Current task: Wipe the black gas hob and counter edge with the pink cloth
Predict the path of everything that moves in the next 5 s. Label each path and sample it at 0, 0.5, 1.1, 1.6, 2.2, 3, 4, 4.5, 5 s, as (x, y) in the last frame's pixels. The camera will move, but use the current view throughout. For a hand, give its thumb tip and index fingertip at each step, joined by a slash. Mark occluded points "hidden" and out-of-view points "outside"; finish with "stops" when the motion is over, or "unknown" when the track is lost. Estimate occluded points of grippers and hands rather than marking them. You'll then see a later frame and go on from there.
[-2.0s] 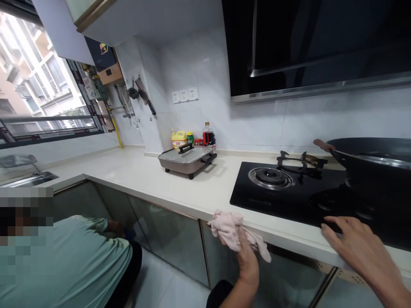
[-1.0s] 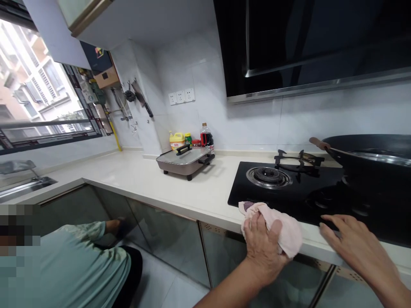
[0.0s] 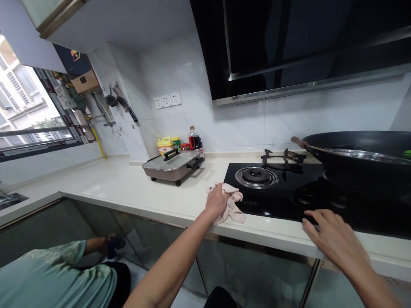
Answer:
pink cloth: (228, 203) (234, 194) (240, 186) (260, 219) (256, 222) (208, 213) (269, 233) (256, 227) (225, 219)
right hand: (307, 220)/(306, 214) (308, 222)/(307, 215) (306, 218)/(305, 214) (305, 215)/(303, 213) (302, 216)/(300, 212) (302, 215)/(301, 211) (273, 236)/(268, 218) (269, 242)/(257, 218) (225, 230)/(219, 209)

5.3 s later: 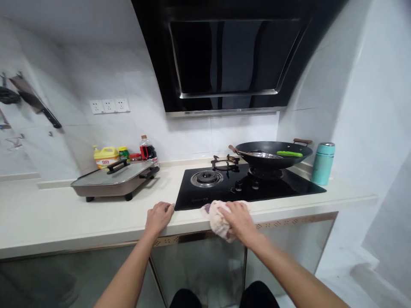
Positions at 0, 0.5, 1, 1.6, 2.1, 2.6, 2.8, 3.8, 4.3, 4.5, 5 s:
pink cloth: (221, 218) (270, 209) (198, 226) (203, 208) (231, 202) (250, 198) (217, 205) (301, 194) (220, 204) (208, 203) (227, 185)
right hand: (229, 229)/(218, 210) (280, 220)/(269, 199) (201, 230)/(194, 212) (188, 215)/(190, 201) (228, 200)/(230, 195) (241, 197)/(245, 194) (203, 208)/(208, 201) (297, 189)/(297, 189) (217, 209)/(218, 202) (206, 203)/(207, 198) (222, 180)/(222, 178)

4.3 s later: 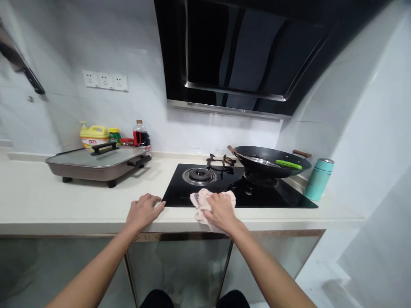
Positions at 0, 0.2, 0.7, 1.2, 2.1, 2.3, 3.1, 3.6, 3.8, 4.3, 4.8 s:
pink cloth: (209, 205) (198, 202) (220, 186) (233, 180) (233, 182) (234, 179) (245, 182) (268, 194) (284, 198) (247, 205) (211, 197)
right hand: (206, 211)/(208, 203) (195, 203)/(196, 197) (215, 180)/(215, 179) (233, 181)/(234, 175) (241, 193)/(231, 180) (241, 186)/(234, 178) (247, 186)/(247, 185) (264, 191)/(266, 191) (280, 198)/(284, 195) (249, 210)/(251, 206) (206, 200)/(209, 195)

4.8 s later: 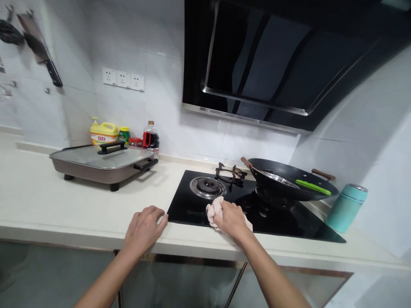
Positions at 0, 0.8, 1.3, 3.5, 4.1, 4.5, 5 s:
pink cloth: (222, 214) (222, 200) (183, 193) (187, 233) (240, 234) (300, 233) (281, 239)
right hand: (216, 217)/(219, 211) (218, 200)/(220, 194) (179, 195)/(180, 185) (176, 249)/(184, 231) (248, 243)/(246, 235) (311, 237)/(311, 237) (284, 247)/(285, 237)

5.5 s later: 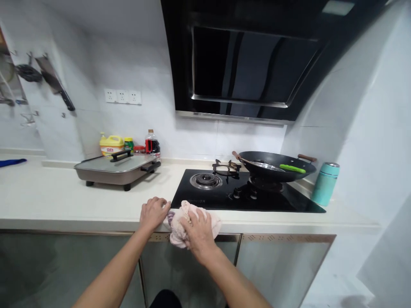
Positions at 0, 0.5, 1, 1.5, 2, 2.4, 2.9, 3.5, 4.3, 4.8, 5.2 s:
pink cloth: (187, 224) (265, 226) (277, 223) (183, 224) (193, 210) (198, 209) (204, 209) (203, 209) (163, 220) (215, 222) (190, 222)
left hand: (169, 202)/(167, 206) (169, 203)/(167, 206) (173, 202)/(170, 205) (172, 203)/(169, 207) (171, 202)/(169, 206) (169, 202)/(169, 205) (223, 205)/(214, 195) (210, 210)/(208, 198) (171, 226)/(170, 215) (228, 233)/(229, 220) (192, 239)/(196, 225)
right hand: (187, 243)/(182, 219) (275, 239)/(267, 216) (284, 234)/(278, 216) (183, 237)/(182, 219) (189, 202)/(190, 192) (209, 199)/(208, 192) (230, 205)/(227, 203) (232, 205)/(230, 204) (228, 207)/(226, 205) (233, 204)/(229, 205) (232, 208)/(229, 207)

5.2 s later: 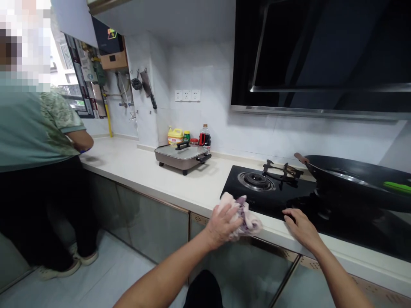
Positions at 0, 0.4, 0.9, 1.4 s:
pink cloth: (237, 216) (181, 199) (182, 198) (199, 188)
left hand: (237, 233)/(243, 221) (178, 207)/(182, 194) (186, 202)/(190, 193) (209, 182)/(211, 178)
right hand: (286, 216)/(282, 214) (284, 216)/(280, 213) (280, 223)/(279, 215) (282, 229)/(282, 218)

